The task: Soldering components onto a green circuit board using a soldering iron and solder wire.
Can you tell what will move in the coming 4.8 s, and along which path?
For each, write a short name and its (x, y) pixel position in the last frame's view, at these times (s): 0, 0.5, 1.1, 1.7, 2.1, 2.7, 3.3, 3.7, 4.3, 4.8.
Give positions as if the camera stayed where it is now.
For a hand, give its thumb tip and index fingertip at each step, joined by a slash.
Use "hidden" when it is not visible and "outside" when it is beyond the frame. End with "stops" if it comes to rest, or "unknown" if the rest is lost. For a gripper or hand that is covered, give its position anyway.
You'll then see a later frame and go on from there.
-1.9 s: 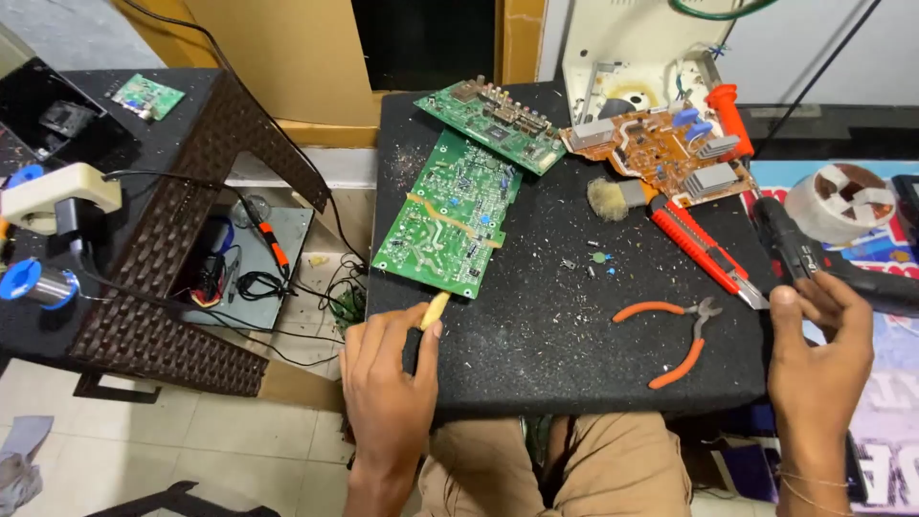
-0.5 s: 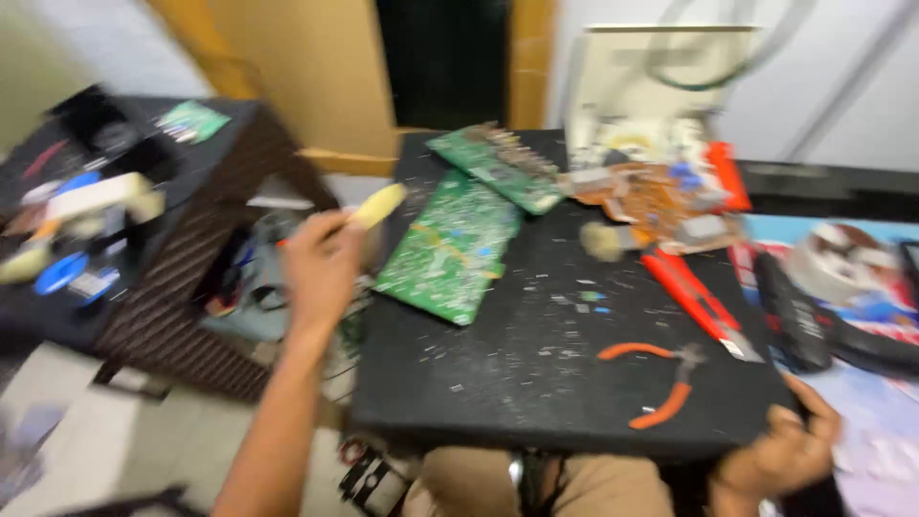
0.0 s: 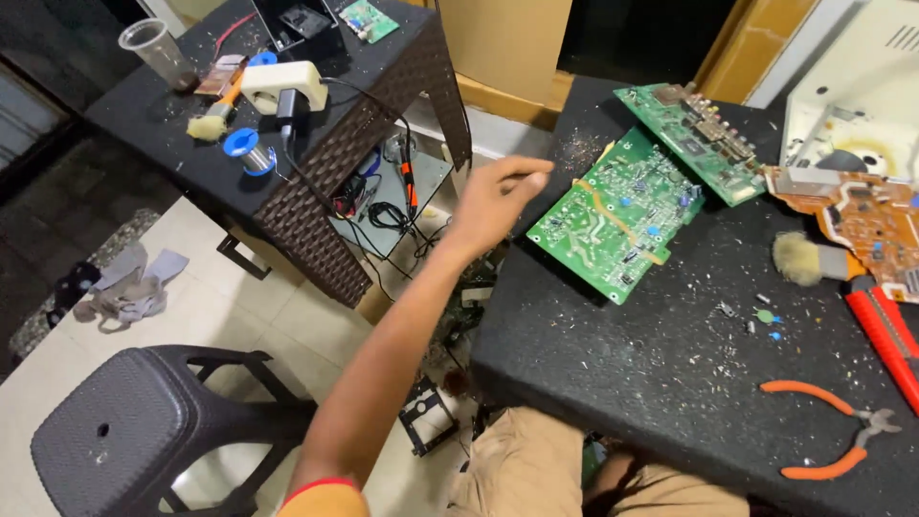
blue solder wire spool: (251, 152) (285, 142) (344, 252) (563, 289) (662, 376) (604, 498) (607, 468) (591, 464) (571, 448) (525, 417)
long green circuit board with tape strip: (617, 215) (617, 215) (617, 215) (641, 233) (728, 267) (700, 361) (737, 362) (756, 373) (748, 355) (748, 355)
left hand: (540, 178)/(549, 165) (300, 146)/(257, 120) (333, 216)/(350, 215) (610, 268)/(600, 284) (726, 363)/(721, 386) (657, 482)/(656, 511) (658, 450)/(654, 470) (649, 473)/(637, 471) (613, 481)/(597, 414) (527, 405)/(558, 365)

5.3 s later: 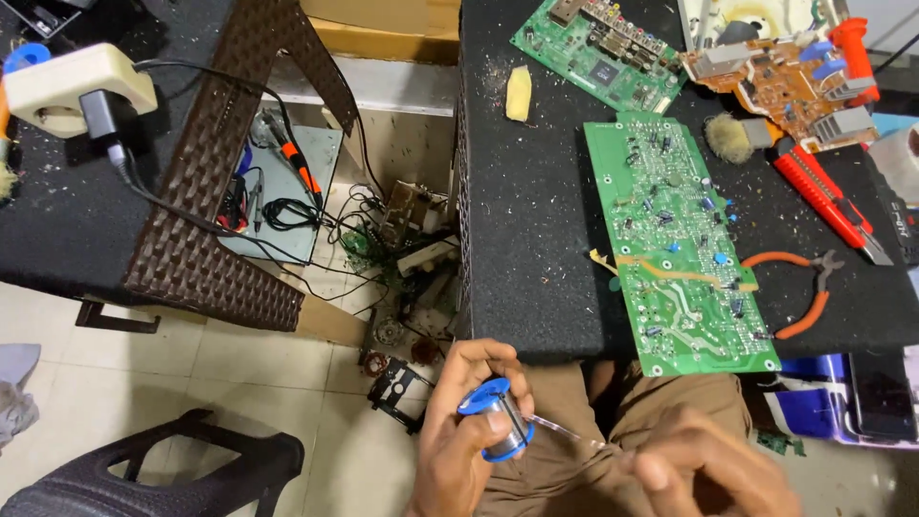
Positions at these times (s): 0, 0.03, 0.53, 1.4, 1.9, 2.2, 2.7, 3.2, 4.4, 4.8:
blue solder wire spool: (497, 419) (498, 421) (512, 443) (507, 450) (514, 467) (531, 465) (562, 456) (554, 479) outside outside
left hand: (501, 420)/(514, 352) (501, 421)/(515, 355) (519, 427)/(540, 388) (505, 450)/(482, 390) (512, 474)/(498, 438) (486, 465)/(496, 427) (499, 422)/(560, 396) (488, 427)/(553, 404) (637, 481)/(661, 461) (668, 474)/(676, 442)
right hand: (633, 462)/(643, 494) (637, 458)/(641, 480) (594, 443)/(587, 423) (536, 492)/(547, 457) (597, 479)/(569, 490) (597, 475)/(595, 487) outside/(620, 516) outside (692, 475)/(667, 425) (680, 459)/(677, 439)

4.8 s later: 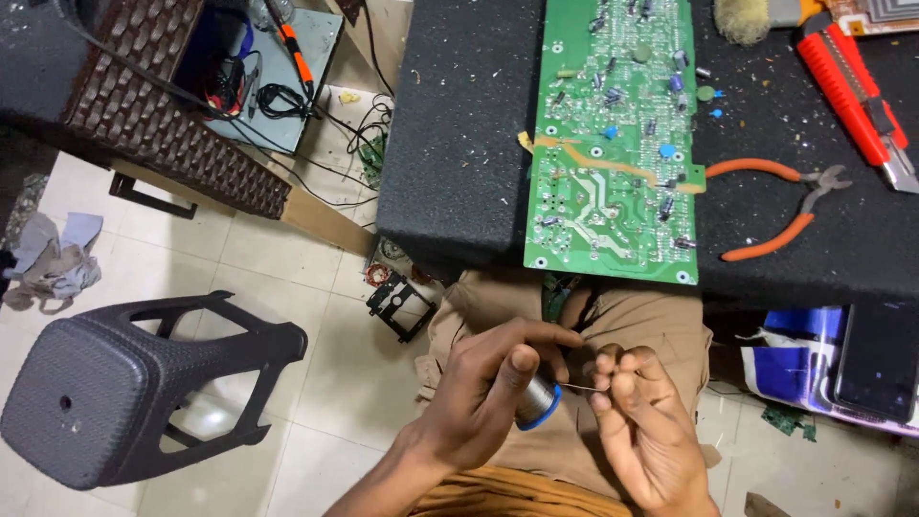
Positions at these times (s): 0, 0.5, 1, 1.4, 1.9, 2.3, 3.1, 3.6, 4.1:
blue solder wire spool: (533, 399) (568, 406) (562, 376) (560, 375) (575, 412) (566, 400) (533, 361) (522, 348) (508, 350)
left hand: (532, 350)/(580, 339) (560, 358)/(593, 326) (561, 356)/(568, 308) (572, 372)/(573, 324) (579, 389)/(579, 336) (599, 374)/(589, 338) (533, 338)/(543, 316) (519, 322)/(526, 301) (498, 325)/(510, 305)
right hand: (623, 382)/(626, 362) (611, 352)/(600, 335) (599, 402)/(598, 370) (574, 406)/(582, 399) (592, 356)/(582, 349) (588, 372)/(581, 364) (562, 398)/(564, 377) (555, 387)/(552, 387) (540, 426)/(568, 386)

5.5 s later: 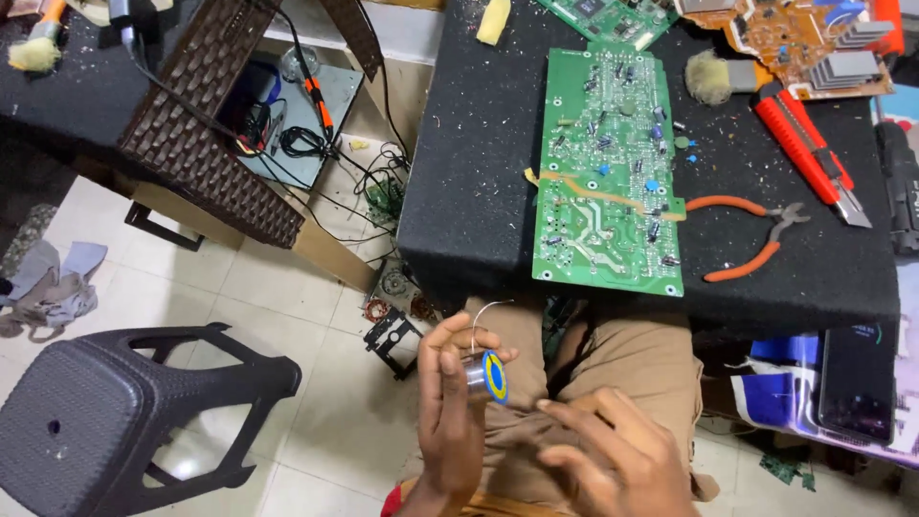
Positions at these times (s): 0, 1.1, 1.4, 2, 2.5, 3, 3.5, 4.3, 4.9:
blue solder wire spool: (482, 376) (444, 213) (466, 170) (519, 82) (527, 110) stops
length of solder wire: hidden (605, 338) (659, 346) (824, 232) (818, 232) (704, 327) (733, 388) (724, 385) (622, 393)
left hand: (446, 358)/(469, 321) (430, 153)/(457, 161) (508, 143)/(512, 107) (549, 102)/(558, 14) (551, 108)/(542, 3) unknown
right hand: (540, 455)/(543, 408) (754, 458)/(733, 439) (795, 435)/(776, 423) outside outside (831, 375)/(831, 363) (875, 482)/(844, 446) outside/(894, 456) (879, 386)/(842, 384)

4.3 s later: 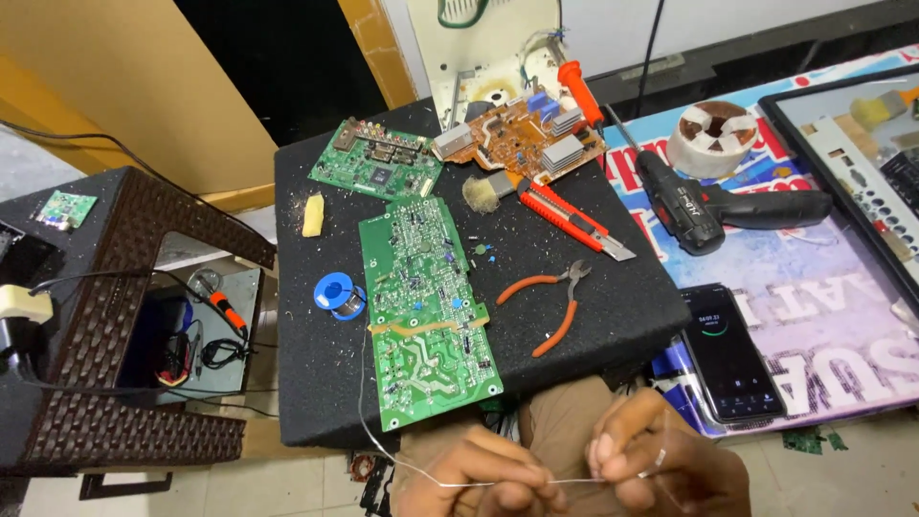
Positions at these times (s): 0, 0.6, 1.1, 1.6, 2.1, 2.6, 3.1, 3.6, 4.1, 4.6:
length of solder wire: (474, 484) (499, 489) (485, 479) (367, 439) (299, 327) (307, 322) (303, 322) (296, 331) stops
left hand: (524, 493)/(532, 485) (449, 459)/(442, 483) (479, 475)/(465, 479) (364, 448)/(374, 452) (314, 323)/(330, 321) (316, 317)/(331, 318) (317, 317)/(329, 317) (315, 320)/(328, 317) (303, 321)/(316, 321) (301, 323)/(309, 322)
right hand: (622, 491)/(613, 482) (556, 443)/(551, 444) (539, 459)/(549, 436) (574, 401)/(577, 390) (584, 306)/(580, 293) (512, 263)/(507, 248) (477, 266)/(470, 256) (483, 250)/(477, 238) (514, 260)/(502, 247) (645, 254)/(635, 241)

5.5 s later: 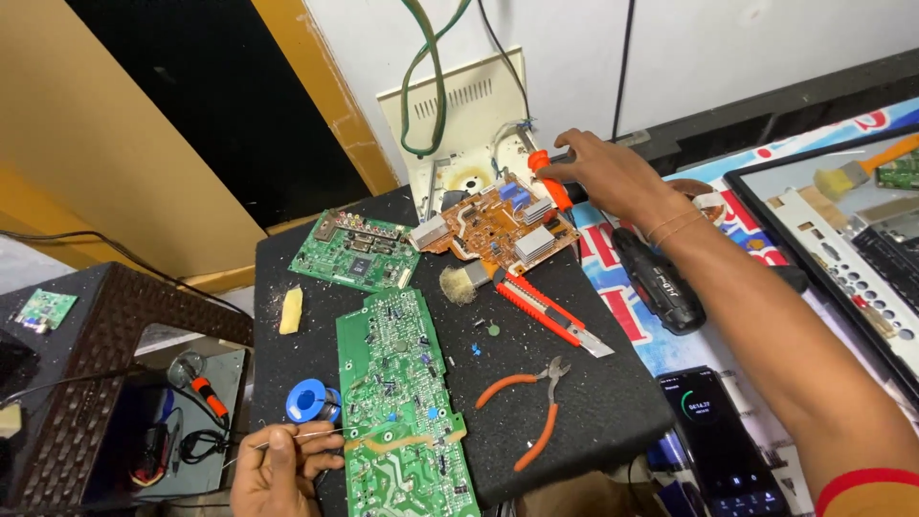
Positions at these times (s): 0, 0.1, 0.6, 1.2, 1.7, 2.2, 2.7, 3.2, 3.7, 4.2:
length of solder wire: (276, 441) (276, 439) (278, 435) (278, 442) (285, 447) (284, 455) (291, 452) (289, 456) (271, 468) (270, 469)
orange soldering iron with flared collar: (546, 172) (550, 169) (554, 173) (641, 197) (664, 296) (693, 285) (876, 229) outside outside (482, 389)
left hand: (276, 436)/(289, 429) (278, 436)/(292, 430) (279, 436)/(295, 429) (281, 438)/(299, 434) (289, 439)/(306, 434) (290, 448)/(305, 446) (289, 442)/(300, 443) (296, 445)/(303, 441) (294, 457)/(311, 452) (303, 458)/(312, 448)
right hand: (598, 177)/(535, 171) (580, 178)/(533, 174) (580, 179)/(552, 186) (646, 212)/(658, 191) (710, 311)/(697, 277) (693, 308)/(688, 289) (817, 258)/(823, 220) outside outside/(580, 514) (525, 392)/(506, 349)

